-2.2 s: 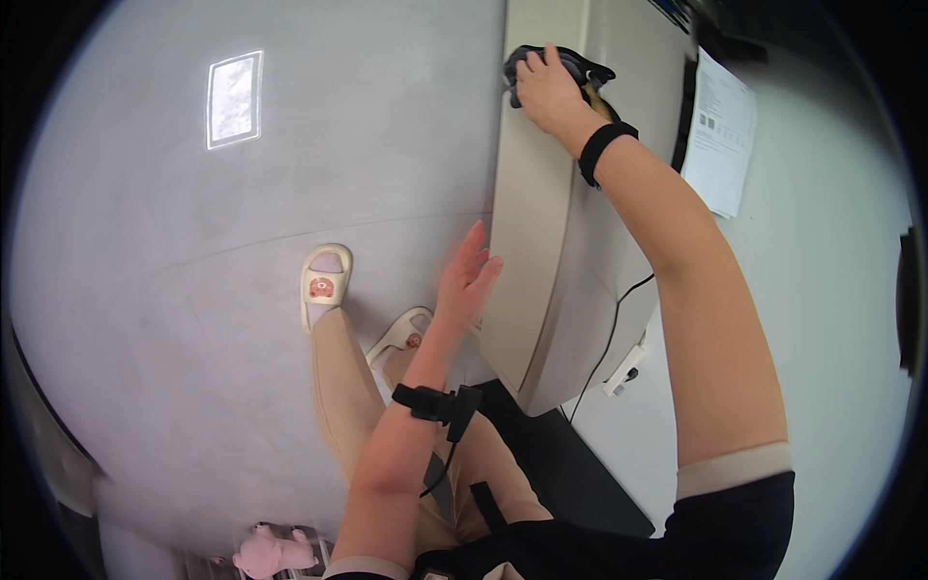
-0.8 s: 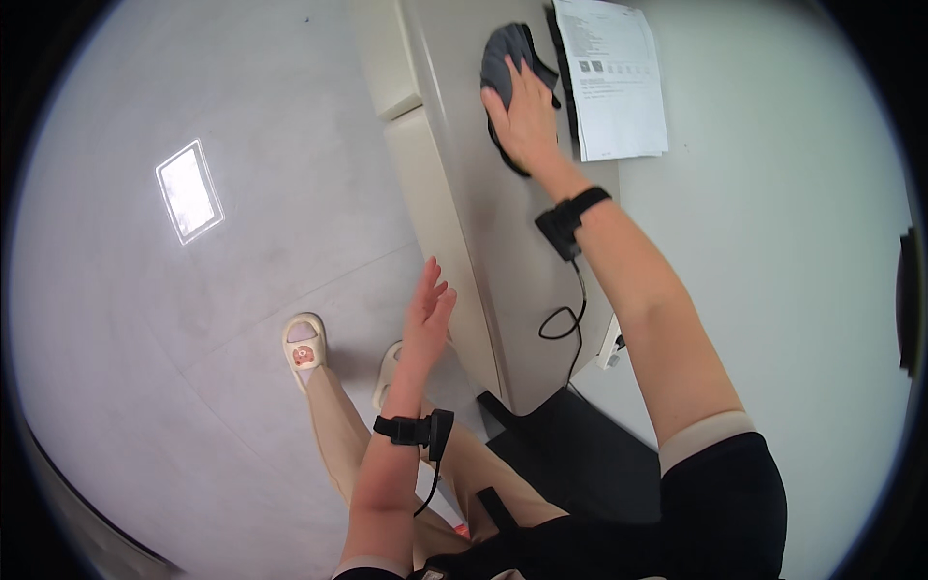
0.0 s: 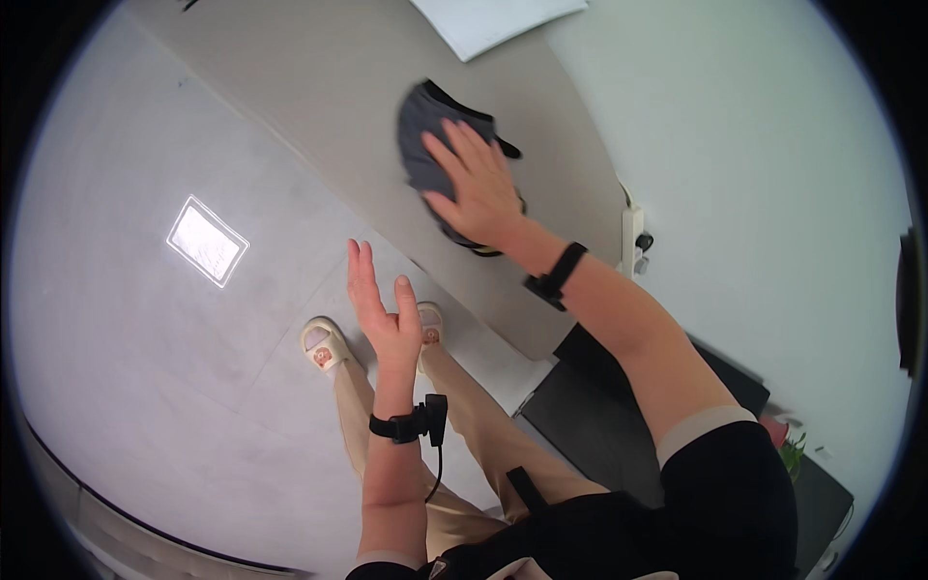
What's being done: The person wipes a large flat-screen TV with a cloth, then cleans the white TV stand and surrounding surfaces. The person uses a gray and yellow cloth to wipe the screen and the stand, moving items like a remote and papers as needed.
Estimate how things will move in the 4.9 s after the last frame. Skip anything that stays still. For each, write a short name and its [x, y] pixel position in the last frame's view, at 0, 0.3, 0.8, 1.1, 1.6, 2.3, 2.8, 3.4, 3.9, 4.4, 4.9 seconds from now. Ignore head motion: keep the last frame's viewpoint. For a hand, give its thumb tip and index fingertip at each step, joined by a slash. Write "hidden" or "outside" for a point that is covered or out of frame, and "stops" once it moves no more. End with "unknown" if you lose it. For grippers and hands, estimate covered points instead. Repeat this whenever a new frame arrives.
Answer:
gray and yellow cloth: [447, 152] [519, 108] [583, 261] [516, 158] [517, 235] [535, 203] [577, 272] [580, 277] [581, 296] [576, 303] [578, 287]
left hand: [399, 276]/[363, 242] [480, 250]/[476, 203] [464, 241]/[458, 194] [451, 242]/[447, 200] [445, 243]/[450, 208] [436, 230]/[440, 195] [500, 265]/[514, 230] [495, 266]/[510, 231] unknown
right hand: [412, 165]/[415, 108] [495, 114]/[517, 82] [561, 253]/[592, 240] [485, 169]/[506, 136] [501, 265]/[504, 228] [520, 266]/[548, 234] [559, 264]/[581, 246] [576, 264]/[594, 252] [599, 269]/[596, 260] [580, 285]/[584, 273] [598, 264]/[586, 253]

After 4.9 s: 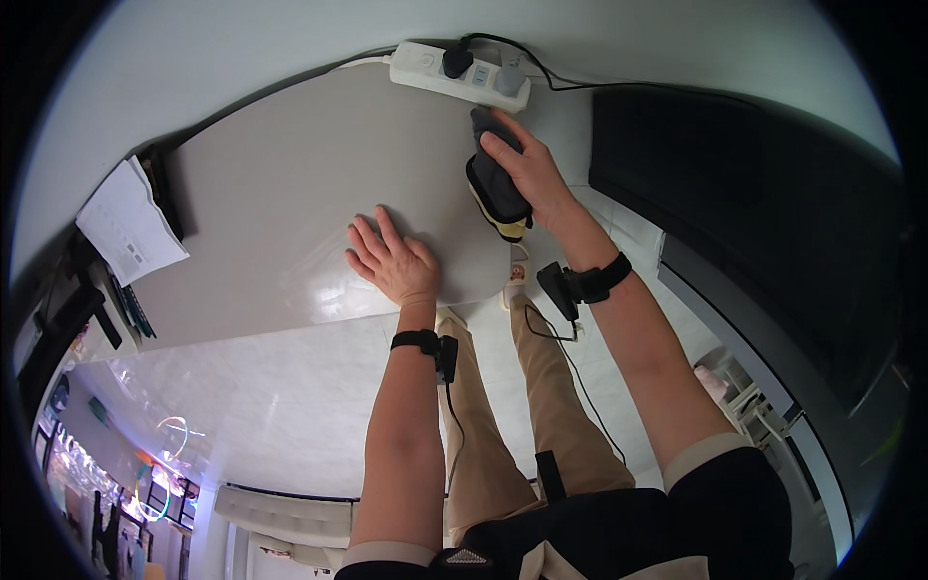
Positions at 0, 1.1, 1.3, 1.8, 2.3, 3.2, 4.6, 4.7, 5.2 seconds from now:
gray and yellow cloth: [497, 177] [463, 136] [417, 134] [464, 153] [498, 221] [406, 180] [398, 329] [341, 268] [331, 204]
right hand: [480, 140]/[490, 115] [433, 155]/[458, 102] [404, 170]/[401, 122] [454, 182]/[442, 142] [500, 241]/[491, 215] [395, 202]/[385, 191] [415, 305]/[413, 267] [402, 265]/[407, 220] [420, 185]/[407, 143]

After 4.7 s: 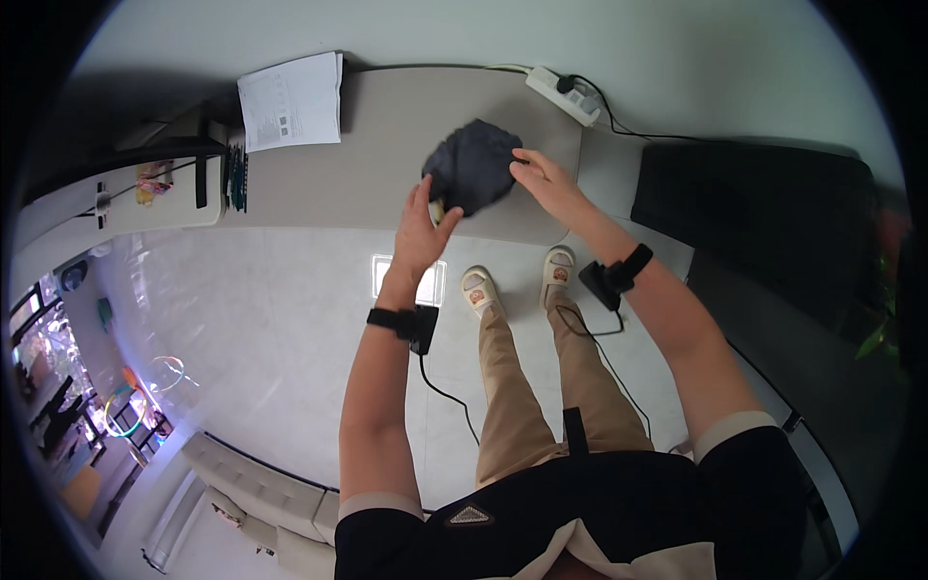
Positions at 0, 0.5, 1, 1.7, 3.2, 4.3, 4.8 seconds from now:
gray and yellow cloth: [471, 168] [454, 153] [422, 185] [407, 185] [524, 89] [510, 90] [501, 124]
left hand: [459, 212]/[428, 178] [480, 168]/[458, 140] [424, 202]/[412, 177] [405, 195]/[395, 169] [531, 97]/[536, 72] [517, 99]/[523, 76] [514, 128]/[509, 120]
right hand: [516, 169]/[518, 158] [518, 162]/[518, 130] [524, 166]/[522, 132] [523, 166]/[522, 133] [510, 169]/[512, 143] [508, 169]/[511, 147] [507, 172]/[509, 155]

